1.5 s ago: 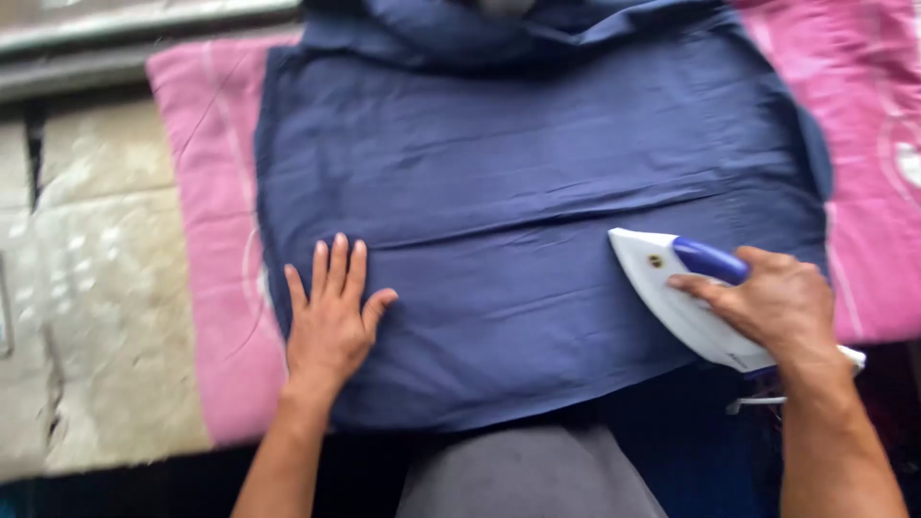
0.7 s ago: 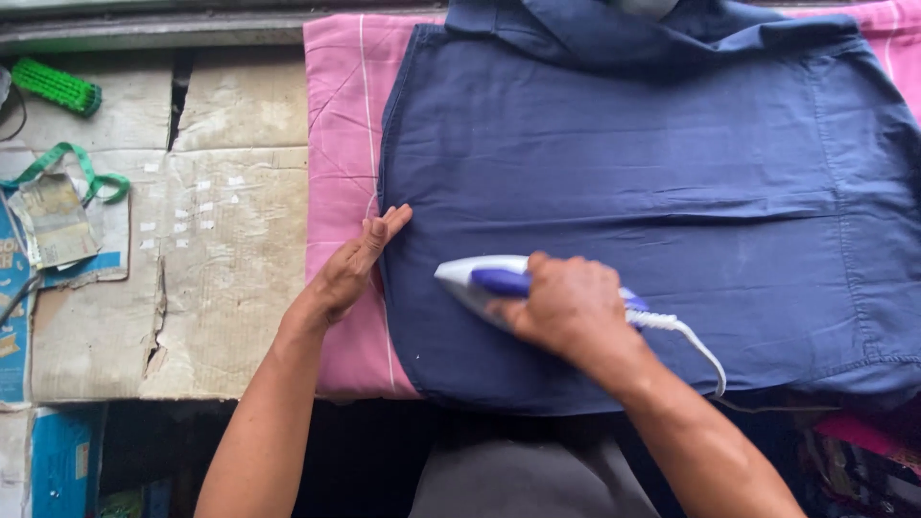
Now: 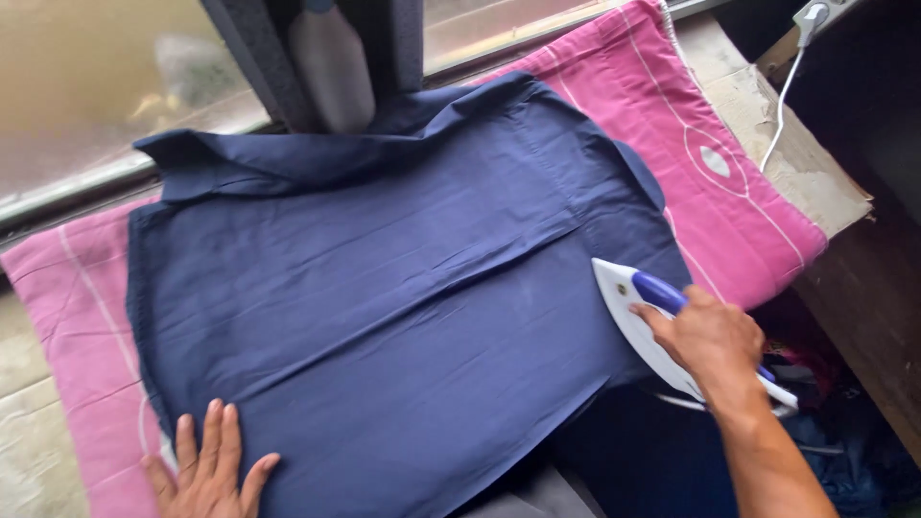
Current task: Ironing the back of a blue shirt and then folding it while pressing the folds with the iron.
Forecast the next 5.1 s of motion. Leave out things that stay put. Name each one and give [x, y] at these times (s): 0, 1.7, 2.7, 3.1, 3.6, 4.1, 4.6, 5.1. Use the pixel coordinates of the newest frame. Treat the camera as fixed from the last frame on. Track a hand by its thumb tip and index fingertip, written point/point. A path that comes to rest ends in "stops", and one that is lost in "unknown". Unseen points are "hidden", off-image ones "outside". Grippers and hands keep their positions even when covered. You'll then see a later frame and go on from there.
white and purple iron: [665, 319] [733, 28] stops
dark blue shirt: [410, 295] [447, 240] [453, 302] [459, 316] [445, 340] [456, 320] [447, 338] [451, 333]
left hand: [275, 453]/[229, 408] [181, 230]/[112, 223] [209, 436]/[198, 416] [228, 399]/[178, 425] [222, 400]/[199, 407] [167, 366]/[159, 365] [150, 344]/[148, 353] [129, 347]/[138, 366]
right hand: [626, 303]/[682, 313] [612, 85]/[627, 64] [522, 213]/[515, 195] [376, 269]/[379, 258] [669, 347]/[645, 334] [605, 179]/[610, 206] [578, 138]/[590, 135] [587, 138]/[588, 126]

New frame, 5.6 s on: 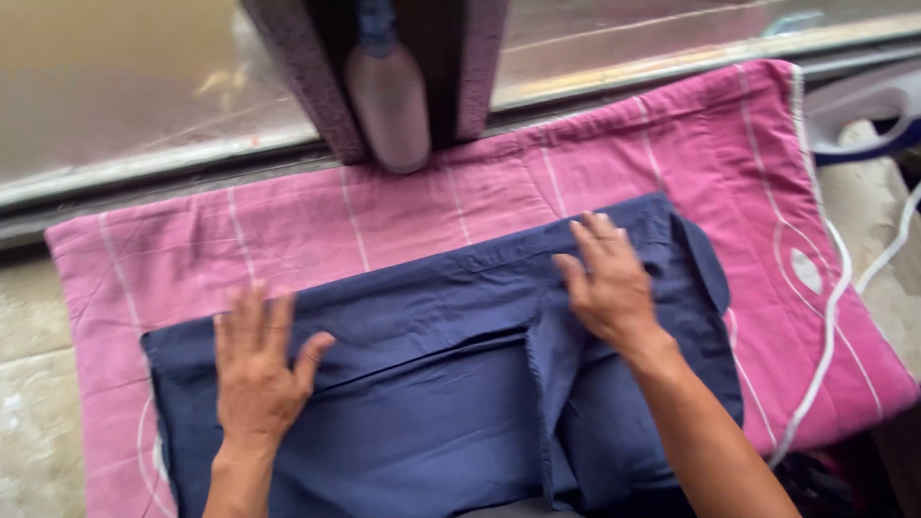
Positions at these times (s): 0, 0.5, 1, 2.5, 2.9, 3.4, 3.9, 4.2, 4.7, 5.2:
white and purple iron: [866, 115] [866, 115] [866, 115] [866, 115] [866, 115] [866, 115] [818, 79] [554, 248] [572, 234] [396, 301]
dark blue shirt: [453, 377] [453, 377] [492, 388] [459, 380] stops
left hand: [314, 337]/[267, 293] [341, 398]/[301, 317] [242, 415]/[246, 406] [321, 366]/[296, 322] [254, 358]/[221, 316] [330, 341]/[305, 293] [351, 328]/[321, 272] [337, 332]/[303, 279] [263, 337]/[214, 290] [225, 329]/[202, 293]
right hand: [572, 253]/[585, 220] [583, 240]/[627, 201] [588, 255]/[627, 210] [580, 256]/[620, 209] [594, 254]/[616, 212] [845, 153]/[903, 163] [831, 114]/[820, 78] [531, 298]/[560, 260] [584, 263]/[599, 225] [397, 304]/[435, 270]

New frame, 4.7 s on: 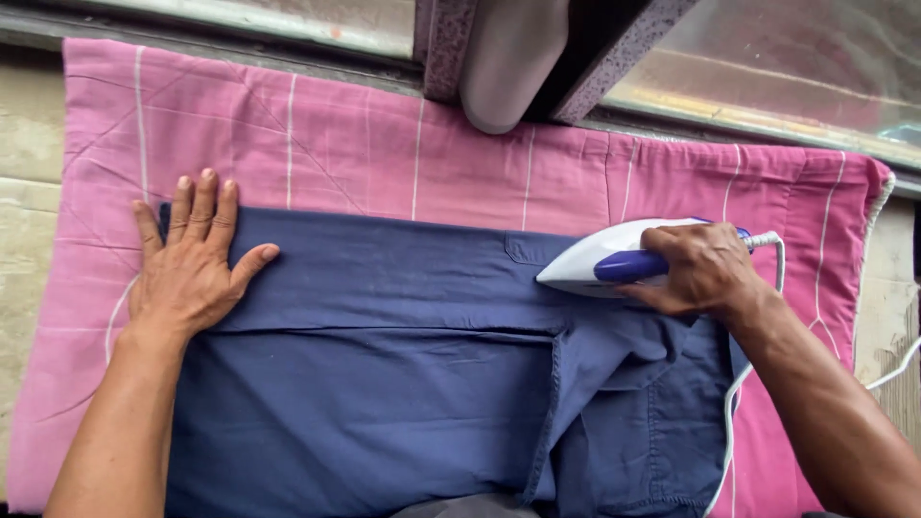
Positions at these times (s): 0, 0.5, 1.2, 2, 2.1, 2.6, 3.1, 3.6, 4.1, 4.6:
white and purple iron: [640, 260] [453, 265] [206, 242] [390, 287] [468, 269] [521, 290] [653, 267] [447, 260] [252, 273] [561, 260]
left hand: [272, 250]/[231, 180] [231, 228]/[214, 179] outside/[56, 178] [210, 270]/[209, 223] [200, 265]/[206, 223] [305, 260]/[264, 203] [290, 250]/[247, 193] [202, 225]/[203, 188] [165, 201]/[214, 190] [205, 231]/[211, 188]
right hand: [623, 290]/[651, 257] [431, 266]/[479, 245] [197, 231]/[278, 217] [393, 301]/[435, 266] [457, 275]/[503, 245] [487, 313]/[518, 276] [616, 285]/[658, 260] [424, 269]/[468, 240] [257, 294]/[305, 256] [545, 267]/[592, 246]

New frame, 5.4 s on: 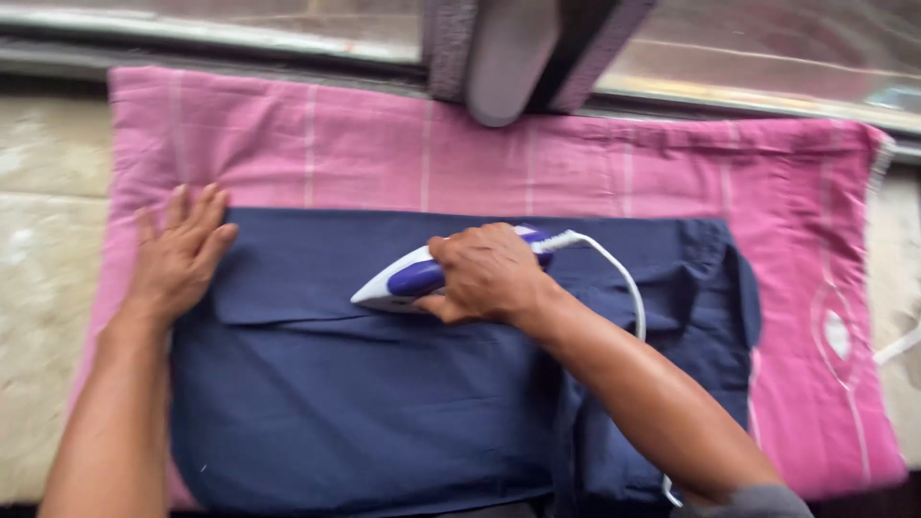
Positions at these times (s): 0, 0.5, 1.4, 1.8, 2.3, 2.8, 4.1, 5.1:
white and purple iron: [446, 273] [676, 205] outside [900, 248] stops
dark blue shirt: [468, 357] [468, 357] [462, 347] [469, 352] [491, 361] [497, 358] [476, 350] [472, 352]
left hand: [230, 233]/[227, 194] [245, 237]/[212, 197] [455, 404]/[436, 383] [599, 472]/[522, 421] outside outside/[410, 457] [193, 297]/[187, 254] [488, 368]/[480, 296]
right hand: [414, 304]/[449, 267] [645, 222]/[685, 195] [920, 253]/outside [897, 273]/outside [691, 308]/[667, 260] [696, 273]/[672, 267] [676, 231]/[680, 230] [623, 257]/[663, 219]

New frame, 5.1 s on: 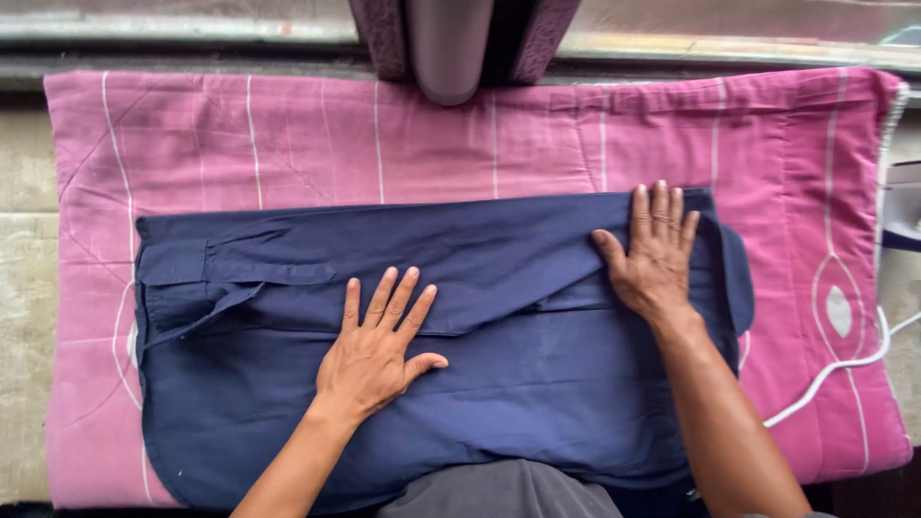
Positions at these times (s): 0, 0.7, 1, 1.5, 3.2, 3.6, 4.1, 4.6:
dark blue shirt: [439, 342] [439, 342] [439, 342] [425, 335] [449, 287] [450, 299] [449, 293] [444, 282]
left hand: [448, 361]/[435, 288] [319, 429]/[261, 375] [256, 480]/[196, 436] [247, 495]/[255, 473] unknown
right hand: [596, 235]/[640, 190] [638, 243]/[693, 207] [681, 432]/[729, 405] [635, 487]/[695, 495] [697, 294]/[711, 294] [694, 354]/[716, 355] [698, 358]/[721, 351] [613, 361]/[681, 330]

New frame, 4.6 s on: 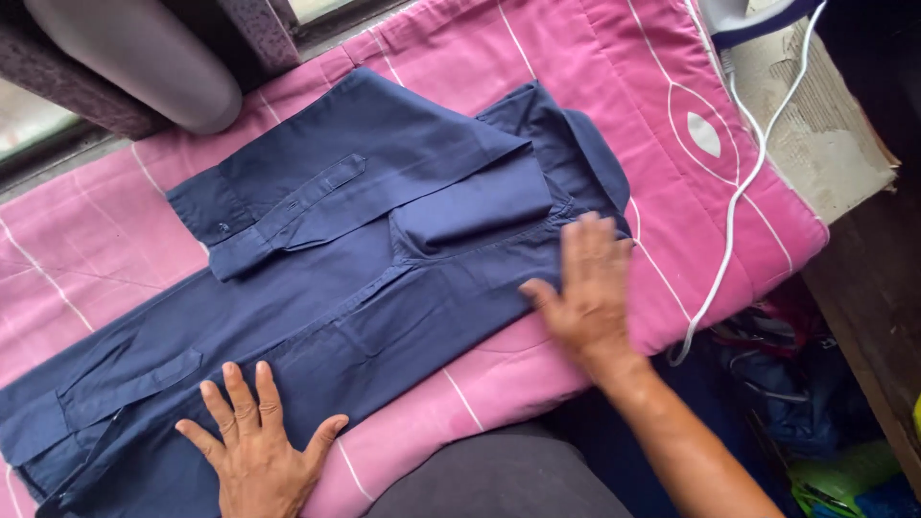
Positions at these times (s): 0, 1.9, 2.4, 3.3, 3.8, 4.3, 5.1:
white and purple iron: [751, 17] [636, 121] [499, 320] [378, 370] [474, 306] [609, 260] [478, 355]
left hand: [344, 421]/[258, 366] [256, 420]/[180, 379] [255, 423]/[179, 382] [250, 425]/[174, 381] [252, 427]/[176, 381] [239, 433]/[158, 392] [210, 448]/[128, 404]
right hand: [520, 291]/[562, 232] [582, 194]/[664, 162] [469, 321]/[528, 314] [347, 360]/[413, 361] [454, 313]/[514, 302] [578, 261]/[639, 237] [464, 369]/[518, 344]

